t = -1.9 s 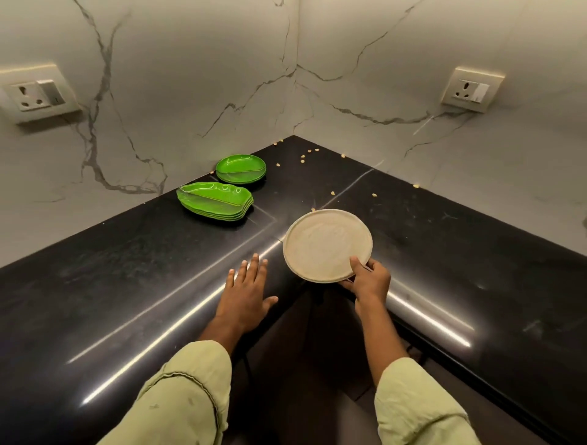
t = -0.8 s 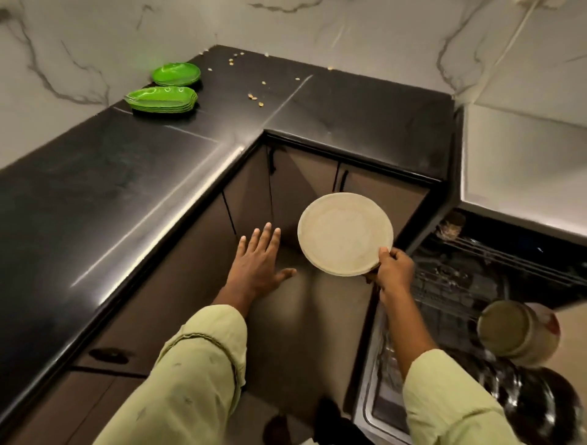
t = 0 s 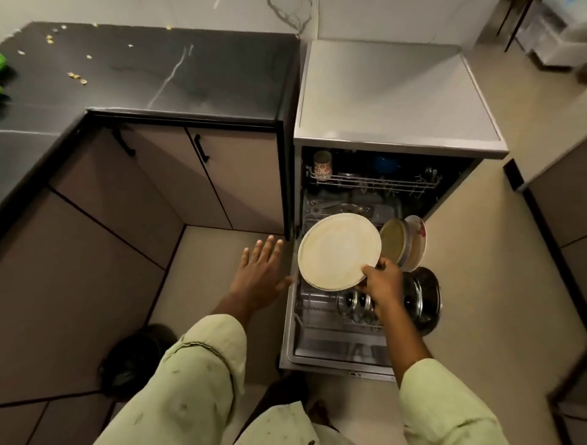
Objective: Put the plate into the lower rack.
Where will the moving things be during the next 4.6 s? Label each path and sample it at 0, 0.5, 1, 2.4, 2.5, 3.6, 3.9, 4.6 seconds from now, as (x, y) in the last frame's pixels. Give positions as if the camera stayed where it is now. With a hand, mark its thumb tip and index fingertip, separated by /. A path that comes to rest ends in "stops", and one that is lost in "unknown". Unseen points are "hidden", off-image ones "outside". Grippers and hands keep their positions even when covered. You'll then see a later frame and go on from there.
round cream plate: (339, 251) (379, 253) (394, 243) (387, 241) (386, 240) (386, 232) stops
left hand: (294, 274)/(277, 237) (340, 258)/(330, 233) (351, 256)/(346, 239) (357, 270)/(361, 250) (357, 269)/(361, 250) (341, 258)/(338, 243) (330, 251)/(323, 232) (202, 187)/(182, 154)
right hand: (363, 268)/(369, 259) (398, 268)/(402, 258) (407, 243)/(409, 240) (397, 236)/(400, 234) (396, 237)/(399, 232) (361, 259)/(370, 247) (346, 248)/(355, 231) (242, 196)/(246, 162)

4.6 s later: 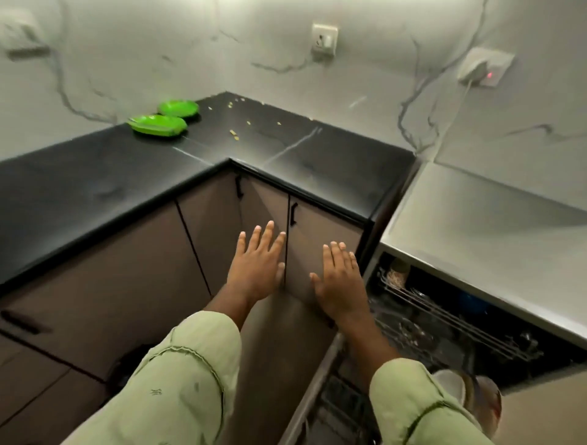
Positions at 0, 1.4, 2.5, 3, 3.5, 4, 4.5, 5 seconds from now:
green leaf-shaped plate: (157, 122) (157, 122) (157, 122) (157, 122) (155, 122) (158, 114) (193, 124) (238, 146)
left hand: (283, 260)/(282, 227) (160, 170)/(154, 147) (142, 139)/(132, 124) (146, 155)/(132, 139) (147, 154)/(132, 139) (146, 148)/(134, 134) (164, 147)/(159, 131) (201, 166)/(195, 148)
right hand: (313, 281)/(329, 253) (198, 163)/(202, 141) (162, 127)/(164, 114) (151, 130)/(152, 120) (151, 127)/(151, 128) (170, 130)/(160, 122) (201, 139)/(195, 135) (245, 164)/(239, 160)

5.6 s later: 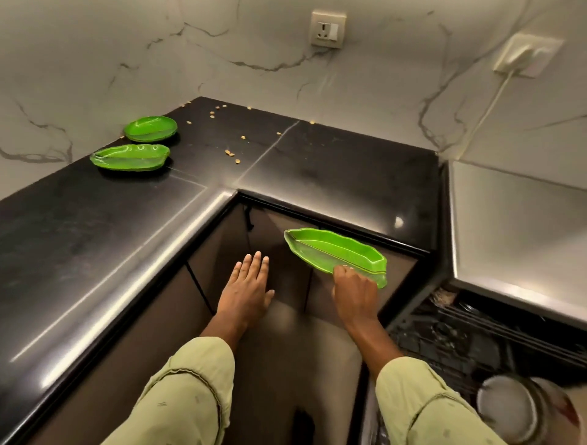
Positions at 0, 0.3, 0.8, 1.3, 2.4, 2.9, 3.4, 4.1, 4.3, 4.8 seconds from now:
green leaf-shaped plate: (337, 255) (380, 324) (449, 400) (435, 387) (416, 358) (410, 359) stops
left hand: (274, 285)/(264, 251) (307, 339)/(307, 302) (379, 384)/(381, 346) (402, 398)/(407, 371) (387, 372)/(397, 357) (388, 378)/(399, 357) (390, 380)/(399, 357) (389, 377)/(400, 357) (389, 378)/(398, 357) (397, 380)/(400, 357)
right hand: (345, 301)/(340, 291) (386, 381)/(383, 369) outside (442, 417)/(438, 411) (419, 363)/(417, 366) (412, 364)/(410, 366) (408, 363)/(408, 363) (406, 361)/(412, 364) (414, 371)/(418, 374) (411, 381)/(421, 376)

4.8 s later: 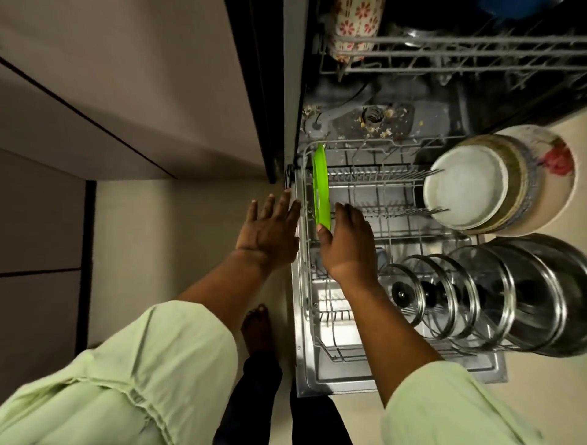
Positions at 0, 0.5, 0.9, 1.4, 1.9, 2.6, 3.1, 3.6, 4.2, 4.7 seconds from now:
left hand: (298, 234)/(298, 194) (189, 272)/(156, 166) unknown
right hand: (321, 225)/(338, 208) (236, 221)/(283, 129) unknown

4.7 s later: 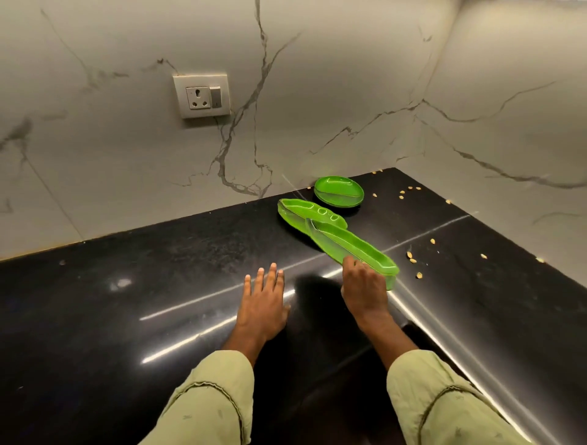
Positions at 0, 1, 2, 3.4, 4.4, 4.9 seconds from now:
green leaf-shaped plate: (352, 252) outside hidden outside outside outside
left hand: (290, 302)/(280, 266) outside unknown
right hand: (360, 287)/(350, 278) outside unknown

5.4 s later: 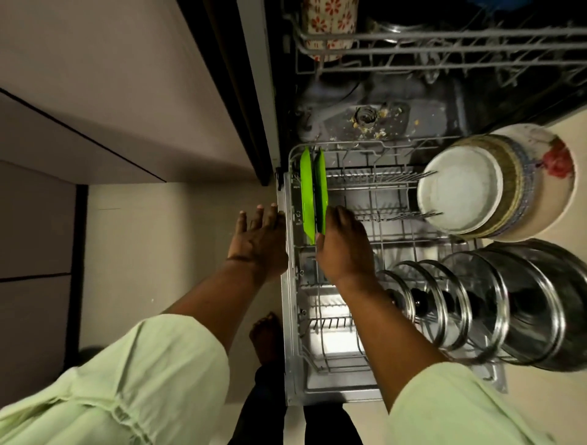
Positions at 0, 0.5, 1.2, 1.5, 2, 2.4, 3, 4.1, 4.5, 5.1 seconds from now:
left hand: (282, 247)/(282, 206) (206, 315)/(197, 249) unknown
right hand: (321, 234)/(330, 209) (221, 299)/(255, 227) unknown

